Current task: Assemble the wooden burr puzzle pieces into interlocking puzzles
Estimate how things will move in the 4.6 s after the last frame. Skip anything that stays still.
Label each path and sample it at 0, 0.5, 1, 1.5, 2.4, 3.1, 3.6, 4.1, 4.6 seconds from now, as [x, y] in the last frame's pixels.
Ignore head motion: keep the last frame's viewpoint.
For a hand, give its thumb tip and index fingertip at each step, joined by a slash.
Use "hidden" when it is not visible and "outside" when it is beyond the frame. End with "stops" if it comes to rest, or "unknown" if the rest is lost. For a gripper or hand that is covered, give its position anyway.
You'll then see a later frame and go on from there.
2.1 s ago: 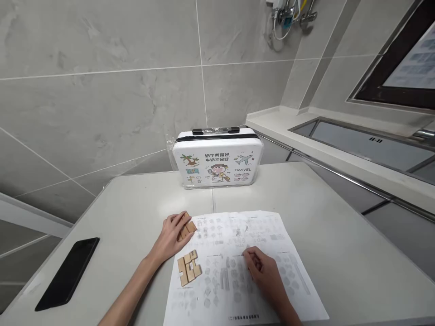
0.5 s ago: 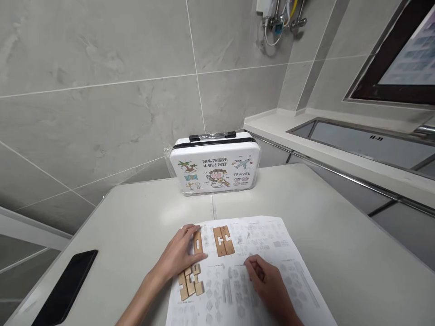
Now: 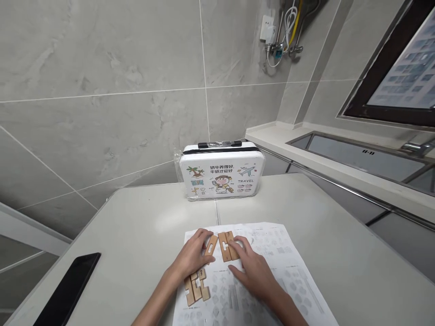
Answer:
brown wooden slat with closed slot: [211, 245] [233, 255] [243, 264] [244, 268] [245, 255] [210, 271] [199, 293] [241, 290] [251, 272]
brown wooden slat with C-shaped notch: [224, 246] [240, 251] [252, 259] stops
brown wooden slat marked 3: [232, 244] [248, 250] [263, 262] [268, 265] [264, 257] [226, 276] [193, 287] [234, 280] [244, 269]
left hand: [212, 259]/[215, 237] [240, 278]/[241, 245] [251, 283]/[248, 248] [253, 290]/[248, 252] [249, 263]/[237, 238] [209, 294]/[214, 253] outside/[198, 259] outside/[240, 258] [243, 266]/[251, 263]
right hand: [235, 265]/[228, 245] [247, 265]/[242, 255] [269, 276]/[258, 263] [273, 281]/[265, 260] [274, 261]/[270, 272] [231, 277]/[241, 295] [202, 289]/[204, 306] [245, 286]/[246, 301] [252, 288]/[242, 274]

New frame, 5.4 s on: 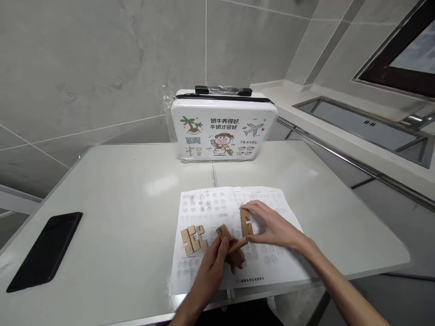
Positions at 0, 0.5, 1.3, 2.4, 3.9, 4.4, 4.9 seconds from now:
brown wooden slat with closed slot: [237, 245] [234, 235] [256, 244] [250, 232] [245, 239] [245, 237] [247, 241]
brown wooden slat with C-shaped notch: [246, 223] [244, 226] [264, 232] [252, 225] [249, 233] stops
brown wooden slat marked 3: [230, 244] [225, 234] [248, 240] [244, 227] [244, 237] [240, 234] [243, 236]
left hand: [230, 235]/[240, 242] [225, 230]/[231, 234] [252, 238]/[250, 244] [246, 223]/[242, 229] [243, 223]/[243, 227] [240, 218]/[240, 224] [243, 221]/[247, 226]
right hand: [247, 237]/[240, 208] [248, 234]/[240, 219] [271, 246]/[263, 226] [255, 243]/[249, 217] [251, 249]/[247, 225] [246, 252]/[244, 224] [249, 256]/[246, 227]

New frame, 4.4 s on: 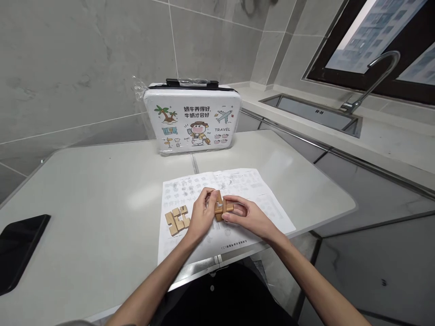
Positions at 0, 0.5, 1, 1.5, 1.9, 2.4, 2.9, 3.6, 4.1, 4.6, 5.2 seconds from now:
brown wooden slat with closed slot: [223, 207] [223, 209] [222, 211] [216, 215] [216, 214] [216, 215] [226, 208] [223, 209] [216, 209] [229, 198] [253, 172]
brown wooden slat with C-shaped notch: [229, 207] [229, 206] [230, 208] [224, 212] [224, 214] [223, 213] [225, 205] [222, 205] [214, 206] [231, 196] [250, 172]
brown wooden slat marked 3: [218, 206] [220, 205] [221, 207] [215, 210] [215, 210] [214, 210] [220, 206] [218, 204] [213, 210] [230, 195] [250, 171]
left hand: [216, 190]/[217, 199] [218, 190]/[223, 197] [218, 192]/[226, 193] [205, 191]/[221, 191] [203, 189]/[220, 192] [203, 190]/[218, 193] [221, 193]/[228, 193] [208, 193]/[223, 188] [192, 194]/[216, 194] [215, 203]/[219, 183] [194, 226]/[188, 199]
right hand: [223, 217]/[222, 198] [224, 217]/[223, 198] [229, 212]/[225, 201] [224, 215]/[219, 204] [225, 214]/[218, 205] [222, 215]/[218, 206] [226, 213]/[221, 198] [220, 213]/[221, 200] [210, 214]/[215, 202] [230, 197]/[231, 190] [245, 173]/[252, 169]

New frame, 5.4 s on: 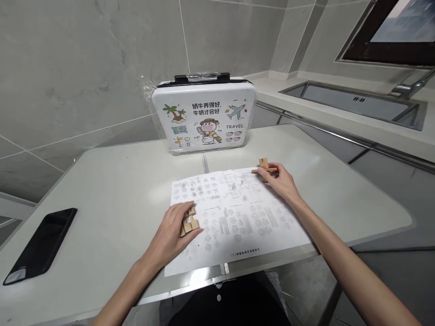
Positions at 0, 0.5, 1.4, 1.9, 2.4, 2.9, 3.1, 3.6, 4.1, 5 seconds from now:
pale notched wooden block: [184, 224] [179, 225] [179, 188] [177, 183] [183, 186] [188, 190] [189, 191] [190, 192] [190, 200] [194, 199]
pale notched wooden block: [188, 222] [186, 221] [187, 213] stops
pale notched wooden block with number mark: [194, 217] [193, 218] [205, 186] [197, 179] [187, 188] [189, 188] [189, 189] [189, 192] stops
left hand: [200, 229]/[196, 203] [189, 236]/[181, 212] [176, 187]/[190, 180] [176, 186]/[181, 178] [186, 196]/[187, 178] [193, 202]/[193, 183] [193, 204]/[193, 183] [194, 205]/[196, 183] [193, 195]/[198, 187] [202, 216]/[197, 188]
right hand: [259, 168]/[267, 165] [228, 200]/[225, 187] [205, 193]/[204, 185] [199, 180]/[200, 187] [196, 189]/[194, 189] [197, 189]/[200, 191] [196, 189]/[201, 195] [196, 191]/[202, 198] [199, 190]/[207, 204] [198, 187]/[212, 209]

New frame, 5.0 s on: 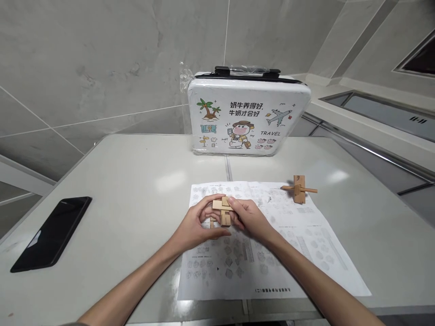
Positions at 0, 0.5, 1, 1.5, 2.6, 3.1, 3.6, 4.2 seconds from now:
pale notched wooden block: [226, 214] [220, 203] [210, 194] [214, 197] [215, 201] [208, 194] [211, 197] [213, 199]
pale notched wooden block: [213, 225] [213, 225] [214, 226] [228, 202] [238, 203] [231, 204] [232, 197] [228, 201]
pale notched wooden block with number mark: [222, 205] [219, 199] [208, 191] [212, 193] [214, 194] [206, 189] [209, 191] [211, 192]
left hand: [231, 234]/[225, 197] [225, 219]/[218, 190] [217, 204]/[208, 183] [220, 209]/[211, 185] [211, 197]/[213, 188] [202, 192]/[204, 183] [205, 194]/[208, 185] [207, 195]/[209, 187]
right hand: [228, 197]/[241, 226] [233, 193]/[231, 217] [212, 241]/[206, 213] [231, 201]/[218, 202] [239, 187]/[231, 208] [226, 203]/[220, 205] [234, 196]/[224, 198] [225, 209]/[226, 200]

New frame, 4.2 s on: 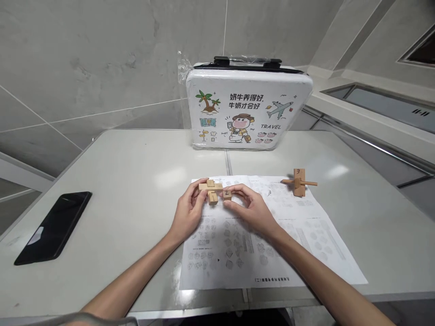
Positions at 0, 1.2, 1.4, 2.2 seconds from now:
pale notched wooden block: [212, 193] [219, 199] [218, 199] [238, 197]
pale notched wooden block: [227, 195] [221, 195] [216, 196] [240, 195]
pale notched wooden block with number mark: [210, 187] [215, 193] [214, 192] [236, 198]
left hand: [206, 190]/[208, 181] [226, 213]/[219, 183] [223, 213]/[219, 183] [216, 202]/[216, 184]
right hand: [224, 202]/[225, 194] [230, 195]/[224, 188] [226, 197]/[225, 198] [245, 196]/[244, 213]

